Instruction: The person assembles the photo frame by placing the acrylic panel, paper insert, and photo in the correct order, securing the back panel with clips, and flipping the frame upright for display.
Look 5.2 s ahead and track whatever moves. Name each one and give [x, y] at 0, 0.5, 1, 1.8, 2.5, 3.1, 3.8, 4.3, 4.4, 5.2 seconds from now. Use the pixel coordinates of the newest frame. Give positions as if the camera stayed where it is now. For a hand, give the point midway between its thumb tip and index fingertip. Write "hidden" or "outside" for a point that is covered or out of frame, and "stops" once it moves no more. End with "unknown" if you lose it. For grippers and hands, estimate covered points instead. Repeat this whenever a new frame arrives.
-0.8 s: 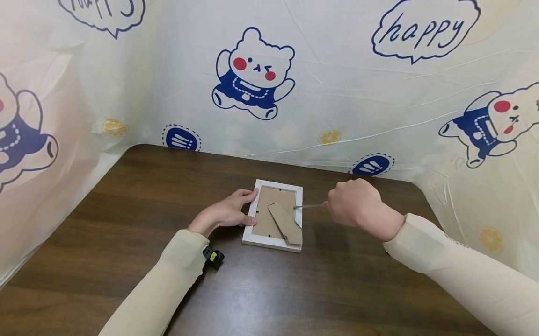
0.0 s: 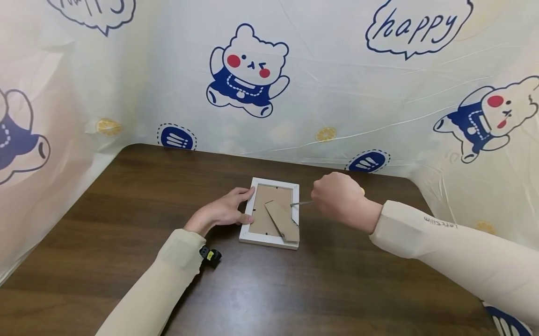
screwdriver with black and yellow handle: [320, 199] [317, 199] [313, 197] [321, 200] [344, 190] [350, 191] [350, 197] stops
right hand: [324, 199] [321, 198] [318, 196] [324, 201] [340, 199] [344, 200] stops

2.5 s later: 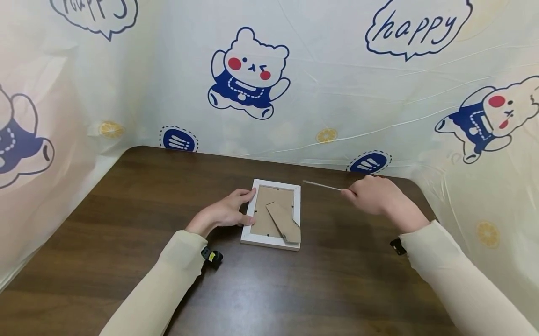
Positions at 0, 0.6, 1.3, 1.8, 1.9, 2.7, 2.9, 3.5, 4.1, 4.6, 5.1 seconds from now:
right hand: [341, 200] [345, 201] [345, 204] [348, 205] [347, 204] [347, 202] [346, 201] [345, 200] [337, 192] [320, 184] [312, 178]

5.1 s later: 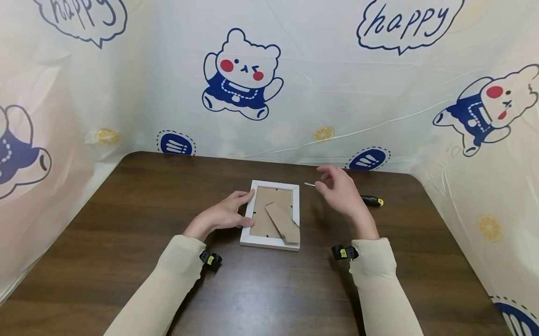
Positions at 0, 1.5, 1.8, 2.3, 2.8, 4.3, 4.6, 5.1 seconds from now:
white wooden photo frame: [272, 214] [273, 213] [273, 213] [273, 213] [273, 214] [271, 200] [270, 198] [271, 195]
left hand: [246, 206] [244, 206] [241, 215] [243, 222] [245, 223] [247, 197] [247, 192] [252, 190]
right hand: [310, 177] [302, 182] [298, 185] [290, 189] [288, 190] [293, 181] stops

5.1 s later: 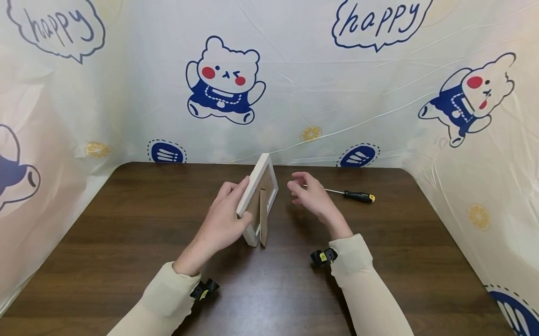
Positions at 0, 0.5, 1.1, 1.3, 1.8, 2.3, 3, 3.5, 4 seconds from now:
white wooden photo frame: [259, 198] [263, 195] [272, 195] [274, 195] [279, 200] [283, 204] [283, 210] stops
left hand: [240, 194] [248, 199] [261, 206] [265, 209] [273, 215] [280, 225] [277, 229] [267, 225] [262, 226]
right hand: [282, 180] [284, 178] [287, 175] [289, 173] [290, 172] [291, 174] [294, 180] stops

